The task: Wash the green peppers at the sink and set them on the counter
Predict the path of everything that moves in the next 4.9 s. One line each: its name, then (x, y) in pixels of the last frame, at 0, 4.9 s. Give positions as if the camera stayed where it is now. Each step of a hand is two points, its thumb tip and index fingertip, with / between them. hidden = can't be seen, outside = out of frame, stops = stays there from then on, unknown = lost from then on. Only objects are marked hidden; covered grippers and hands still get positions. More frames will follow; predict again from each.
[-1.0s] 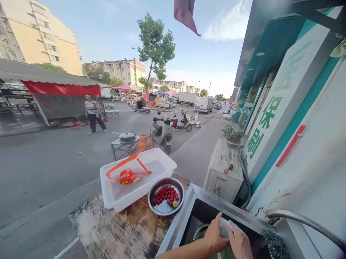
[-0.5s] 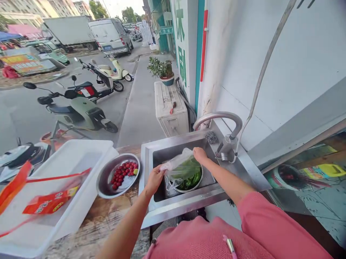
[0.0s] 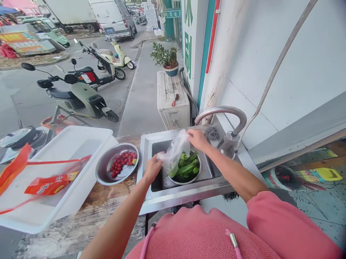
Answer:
clear plastic bag: (175, 151) (114, 179)
left hand: (164, 158)/(165, 154) (113, 175)/(116, 172)
right hand: (189, 136)/(185, 137) (143, 186)/(138, 193)

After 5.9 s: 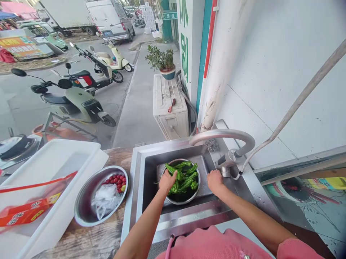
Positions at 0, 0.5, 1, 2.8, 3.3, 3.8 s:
bunch of green peppers: hidden hidden (180, 165) (190, 155) (184, 153) (187, 157)
left hand: (175, 172)/(169, 171) (181, 175)/(177, 171) (174, 145)/(176, 151) (191, 135)/(190, 141) (175, 132)/(180, 141) unknown
right hand: (211, 177)/(210, 177) (184, 172)/(182, 175) (182, 156)/(177, 163) unknown

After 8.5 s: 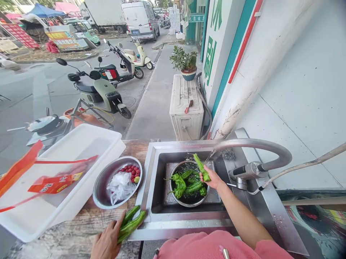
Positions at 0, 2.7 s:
bunch of green peppers: (130, 223) (124, 215)
left hand: (112, 240)/(125, 215) (192, 168)/(188, 164)

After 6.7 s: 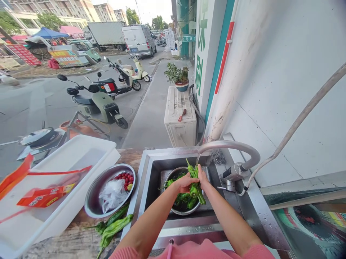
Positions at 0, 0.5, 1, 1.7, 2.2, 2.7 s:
bunch of green peppers: (195, 183) (189, 180) (185, 181) (110, 225) (113, 225) (116, 222)
long green pepper: hidden hidden hidden (194, 189) (190, 191) (194, 173)
left hand: (200, 182)/(196, 174) (189, 181)/(191, 173) unknown
right hand: (198, 163)/(193, 170) (190, 175)/(191, 174) (191, 186)/(187, 175) (196, 185)/(193, 181) (189, 182)/(195, 186) (197, 173)/(196, 176)

